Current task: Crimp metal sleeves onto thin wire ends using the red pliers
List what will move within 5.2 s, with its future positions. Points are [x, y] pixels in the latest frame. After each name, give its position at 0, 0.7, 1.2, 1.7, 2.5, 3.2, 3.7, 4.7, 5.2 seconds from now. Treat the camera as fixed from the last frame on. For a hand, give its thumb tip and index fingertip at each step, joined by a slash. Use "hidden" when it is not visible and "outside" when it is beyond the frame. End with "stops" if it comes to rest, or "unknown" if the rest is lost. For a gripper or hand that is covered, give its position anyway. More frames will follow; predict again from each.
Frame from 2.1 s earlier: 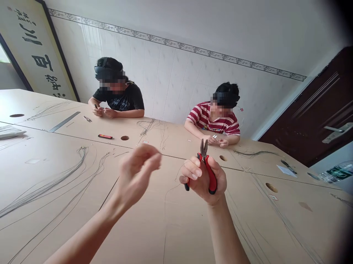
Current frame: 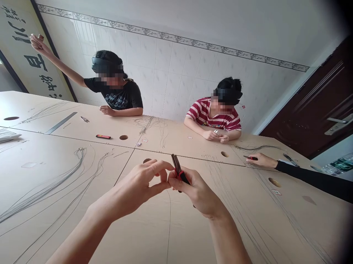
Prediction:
red and black pliers: [179, 173] [184, 171] [182, 173] [186, 173] [189, 167] [187, 167] [186, 168] stops
thin metal wire: [170, 213] [171, 208] [171, 209] [170, 209] [171, 202] [171, 201] [171, 202] stops
left hand: [170, 181]/[173, 174] [168, 177]/[168, 185] [165, 178]/[165, 189] [170, 171]/[169, 187] [174, 160]/[175, 173] [163, 164]/[172, 152] [172, 167]/[172, 173] [172, 167]/[172, 174] [171, 168]/[169, 175]
right hand: [168, 178]/[177, 186] [172, 174]/[175, 184] [171, 176]/[176, 186] [174, 174]/[177, 183] [178, 165]/[177, 167] [180, 166]/[179, 170] [178, 167]/[177, 171] [178, 168]/[178, 175] [178, 168]/[178, 174]

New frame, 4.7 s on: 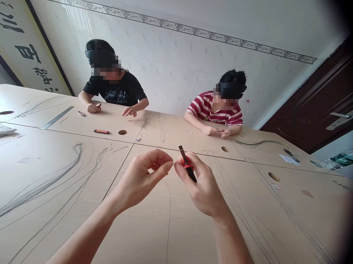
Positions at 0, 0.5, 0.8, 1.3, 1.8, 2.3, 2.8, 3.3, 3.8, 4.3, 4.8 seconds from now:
left hand: [171, 162]/[171, 169] [170, 163]/[168, 171] [170, 164]/[170, 170] [167, 162]/[169, 169] [170, 163]/[172, 168] [168, 161]/[170, 166] [170, 162]/[172, 167] [169, 160]/[170, 167] [169, 161]/[172, 167] [166, 159]/[172, 159] [168, 160]/[171, 166]
right hand: [177, 163]/[178, 171] [177, 163]/[178, 169] [178, 165]/[179, 170] [179, 162]/[178, 164] [180, 164]/[178, 164] [178, 161]/[178, 162] [179, 163]/[178, 164] [177, 160]/[176, 160] [177, 159]/[179, 167] stops

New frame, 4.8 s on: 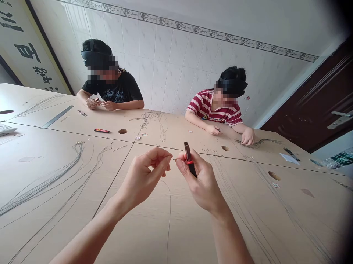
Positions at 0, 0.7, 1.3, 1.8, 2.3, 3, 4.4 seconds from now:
red and black pliers: [190, 161] [190, 161] [188, 166] [191, 163] [190, 163] [187, 164] [199, 148]
thin metal wire: [170, 199] [170, 200] [171, 200] [171, 200] [171, 200] [170, 199] [167, 141]
left hand: [168, 159]/[171, 165] [170, 160]/[170, 167] [171, 160]/[172, 167] [167, 159]/[173, 163] [169, 160]/[170, 165] [172, 161]/[170, 169] [114, 137]/[139, 193]
right hand: [177, 159]/[181, 167] [177, 160]/[180, 169] [177, 163]/[179, 168] [179, 160]/[182, 168] [178, 160]/[181, 168] [177, 162]/[175, 165] [187, 141]/[185, 151]

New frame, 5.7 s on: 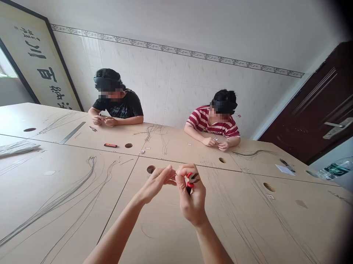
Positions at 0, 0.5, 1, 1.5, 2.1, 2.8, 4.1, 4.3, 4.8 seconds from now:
red and black pliers: [190, 183] [199, 166] [194, 171] [187, 174] [183, 168] stops
thin metal wire: [145, 220] [182, 171] [176, 165] [166, 177] [174, 163] [175, 163] [176, 165] [176, 165] [168, 157]
left hand: [174, 165]/[182, 181] [187, 192]/[186, 239] [148, 164]/[179, 194] [165, 145]/[178, 153] [171, 157]/[170, 167] [173, 159]/[170, 168] [171, 166]/[168, 169] [172, 166]/[169, 169] [164, 156]/[162, 163]
right hand: [180, 175]/[179, 179] [190, 161]/[188, 167] [187, 164]/[185, 171] [181, 167]/[180, 171] [178, 164]/[178, 166] [179, 165]/[179, 167] [180, 168]/[179, 167] [179, 166]/[178, 167] [179, 166]/[179, 170]

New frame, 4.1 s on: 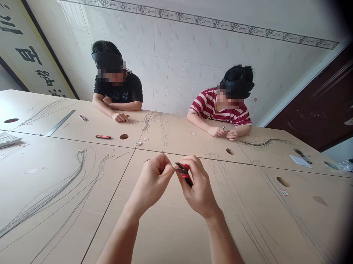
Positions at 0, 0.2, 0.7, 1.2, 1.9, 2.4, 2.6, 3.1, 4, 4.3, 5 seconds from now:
red and black pliers: [185, 173] [184, 173] [183, 169] [177, 167] [179, 166] [182, 166] [182, 167] [183, 170] [181, 170] [182, 169] [185, 170]
thin metal wire: [175, 169] [175, 169] [165, 158] [169, 156] [172, 158] [178, 166] [179, 167] [178, 169] [175, 170] [176, 170] [181, 171]
left hand: [169, 170]/[165, 174] [171, 169]/[166, 174] [159, 156]/[157, 166] [168, 157]/[168, 167] [170, 156]/[169, 167] [177, 162]/[174, 176] [178, 163]/[170, 181] [177, 167]/[165, 186] [170, 170]/[158, 185] [172, 170]/[161, 185] [181, 168]/[166, 182]
right hand: [181, 172]/[179, 173] [179, 170]/[178, 171] [179, 168]/[179, 173] [176, 169]/[176, 173] [178, 168]/[176, 173] [180, 167]/[180, 174] [180, 168]/[181, 176] [181, 173]/[183, 180] [179, 172]/[180, 179] [180, 172]/[180, 178] [182, 171]/[183, 179]

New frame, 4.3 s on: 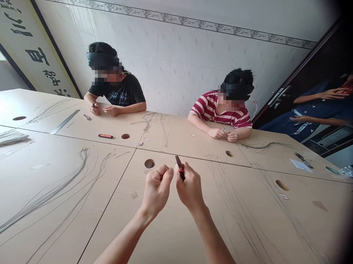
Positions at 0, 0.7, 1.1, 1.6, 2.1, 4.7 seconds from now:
red and black pliers: [181, 168] [183, 170] [183, 170] [181, 171] [182, 170] [195, 169]
left hand: [171, 169]/[160, 183] [179, 167]/[165, 180] [177, 169]/[163, 186] [173, 172]/[158, 186] [174, 172]/[159, 187] unknown
right hand: [179, 171]/[179, 176] [180, 170]/[182, 178] [181, 172]/[183, 180] [180, 174]/[180, 179] [180, 173]/[181, 178] [184, 167]/[186, 175]

